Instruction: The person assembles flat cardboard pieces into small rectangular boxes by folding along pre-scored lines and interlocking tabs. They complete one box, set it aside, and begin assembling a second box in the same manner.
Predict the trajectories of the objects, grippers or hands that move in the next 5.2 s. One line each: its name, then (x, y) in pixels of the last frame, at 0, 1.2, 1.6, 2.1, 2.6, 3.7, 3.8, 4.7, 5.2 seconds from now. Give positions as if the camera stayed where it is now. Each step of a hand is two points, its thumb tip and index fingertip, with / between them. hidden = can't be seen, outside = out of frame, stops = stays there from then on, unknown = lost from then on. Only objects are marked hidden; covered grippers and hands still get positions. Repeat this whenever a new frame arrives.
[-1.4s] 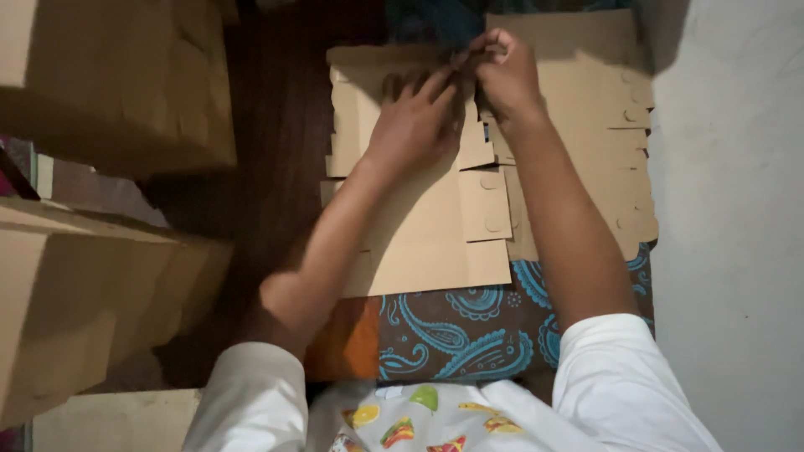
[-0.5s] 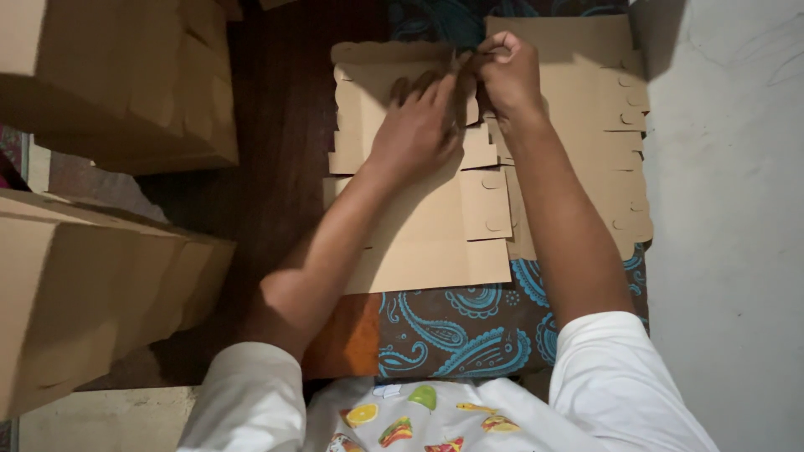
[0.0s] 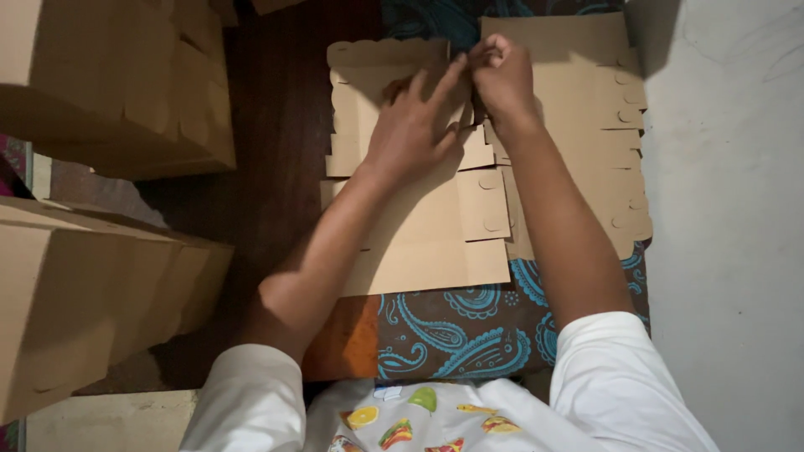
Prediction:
left hand: (461, 125)/(462, 58) (464, 128)/(460, 70) (456, 124)/(457, 75) (458, 125)/(460, 78) (345, 87)/(331, 55) (373, 65)/(378, 59) (366, 61)/(373, 54) (350, 64)/(347, 48) (363, 65)/(358, 55)
right hand: (478, 67)/(469, 58) (471, 68)/(466, 59) (471, 66)/(472, 54) (469, 70)/(458, 62) (459, 67)/(472, 60) (379, 137)/(359, 98) (386, 129)/(376, 118) (377, 102)/(372, 69) (378, 98)/(370, 83)

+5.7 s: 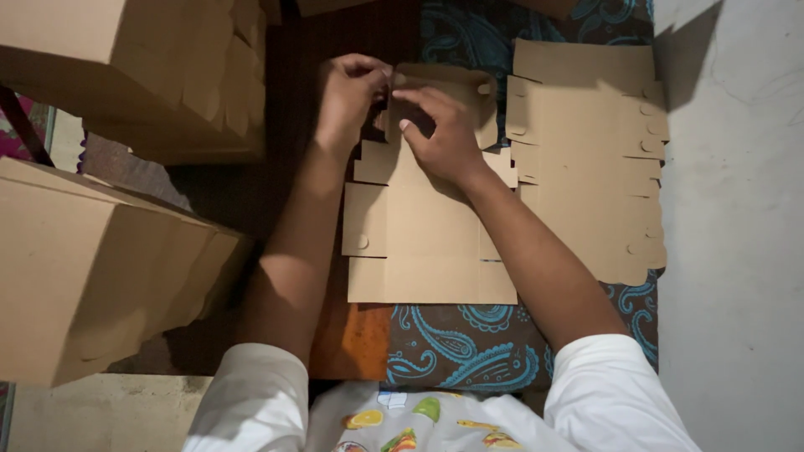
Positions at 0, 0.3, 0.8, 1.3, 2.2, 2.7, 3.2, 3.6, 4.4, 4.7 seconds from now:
brown die-cut cardboard box blank: (435, 180) (434, 180) (434, 180) (434, 182) (426, 189) (426, 173) (427, 162) (426, 160) (429, 156) (427, 164)
left hand: (390, 67)/(392, 68) (391, 77)/(385, 77) (398, 82)/(394, 82) (382, 87)/(379, 85) (384, 89)/(367, 99) (377, 77)/(373, 89) (465, 258)/(472, 217) (458, 274)/(467, 208) (458, 170)/(456, 107) (439, 137)/(452, 130)
right hand: (403, 122)/(394, 94) (414, 110)/(405, 80) (409, 118)/(405, 72) (449, 73)/(437, 75) (486, 96)/(505, 105) (496, 93)/(504, 107) (537, 66)/(531, 59) (499, 136)/(491, 132) (478, 166)/(479, 163) (489, 174)/(487, 176)

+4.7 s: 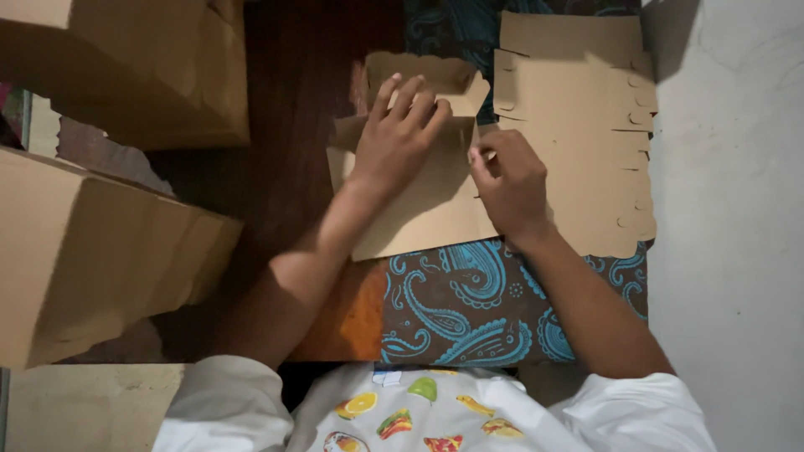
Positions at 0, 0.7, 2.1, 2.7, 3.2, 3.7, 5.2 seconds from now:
left hand: (427, 112)/(439, 104) (452, 159)/(471, 129) (457, 150)/(468, 136) (470, 160)/(479, 145) (479, 157)/(483, 140) (467, 152)/(482, 139) (471, 160)/(480, 144)
right hand: (478, 148)/(476, 150) (478, 155)/(479, 149) (488, 153)/(500, 122) (480, 142)/(488, 121) (481, 145)/(492, 126) (494, 148)/(497, 127) (475, 141)/(483, 134)

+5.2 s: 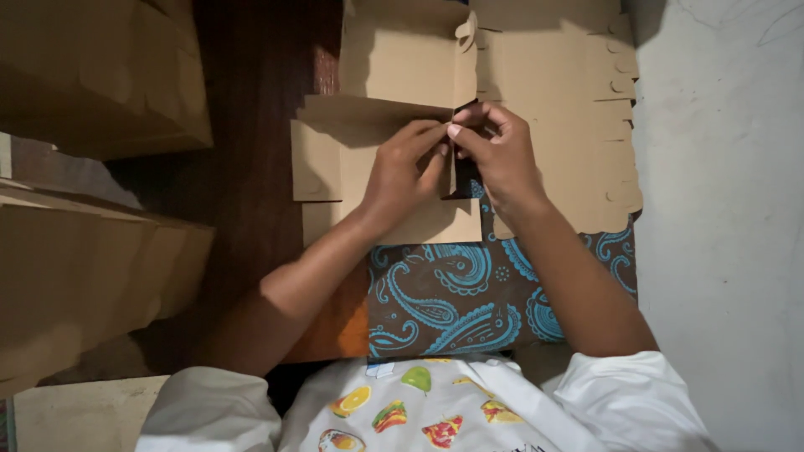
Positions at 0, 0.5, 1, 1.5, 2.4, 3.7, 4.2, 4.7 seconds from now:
left hand: (445, 147)/(453, 130) (433, 172)/(450, 133) (347, 135)/(293, 96) (346, 138)/(324, 112) (334, 126)/(336, 109) (342, 129)/(326, 107) (344, 130)/(326, 111) (352, 133)/(335, 111)
right hand: (448, 126)/(456, 118) (464, 160)/(456, 118) (472, 164)/(462, 124) (366, 175)/(366, 139) (383, 158)/(360, 126) (377, 161)/(347, 143) (369, 164)/(345, 143) (366, 167)/(354, 142)

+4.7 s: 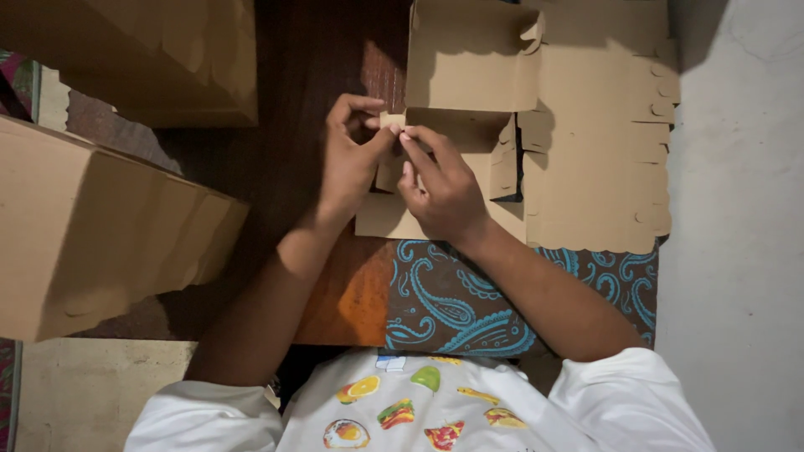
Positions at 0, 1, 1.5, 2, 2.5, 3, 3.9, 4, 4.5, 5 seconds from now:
brown die-cut cardboard box blank: (456, 121) (459, 118) (460, 116) (461, 117) (461, 116) (460, 115) (461, 111) (459, 112) (457, 111) (448, 106)
left hand: (396, 127)/(382, 104) (392, 112)/(385, 102) (392, 111)/(386, 105) (401, 111)/(396, 105) (400, 111)/(398, 105) (400, 112)/(398, 109) (400, 115)/(400, 101) (404, 122)/(403, 108) (404, 121)/(401, 105) (394, 119)/(393, 99)
right hand: (409, 161)/(402, 135) (421, 130)/(420, 104) (409, 131)/(412, 109) (406, 132)/(412, 104) (402, 131)/(409, 102) (405, 129)/(408, 104) (408, 129)/(407, 104) (408, 129)/(404, 106) (413, 141)/(408, 98) (406, 149)/(398, 131)

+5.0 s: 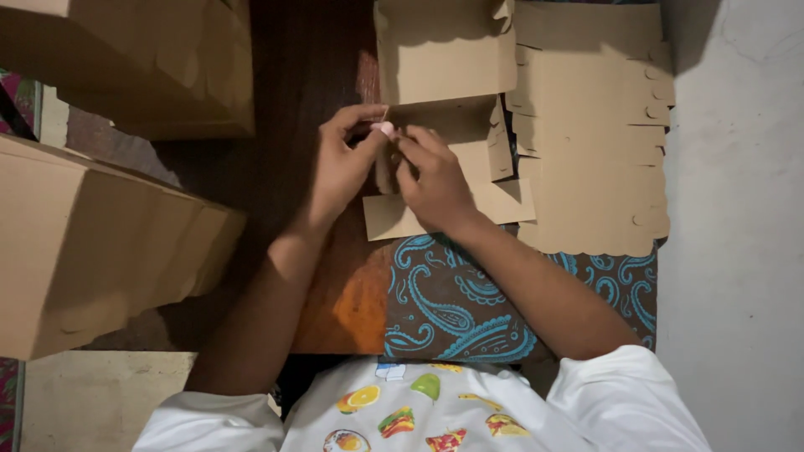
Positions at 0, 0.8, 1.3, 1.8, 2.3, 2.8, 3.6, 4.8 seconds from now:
left hand: (388, 128)/(387, 108) (506, 224)/(496, 206) (485, 190)/(478, 196) (476, 173)/(469, 184) (492, 150)/(482, 154) (486, 185)/(480, 165) (485, 179)/(481, 164) (489, 177)/(487, 156)
right hand: (401, 158)/(393, 140) (507, 170)/(494, 119) (511, 158)/(494, 154) (497, 156)/(489, 149) (508, 146)/(512, 118) (492, 175)/(501, 135) (487, 173)/(505, 140) (488, 169)/(503, 146)

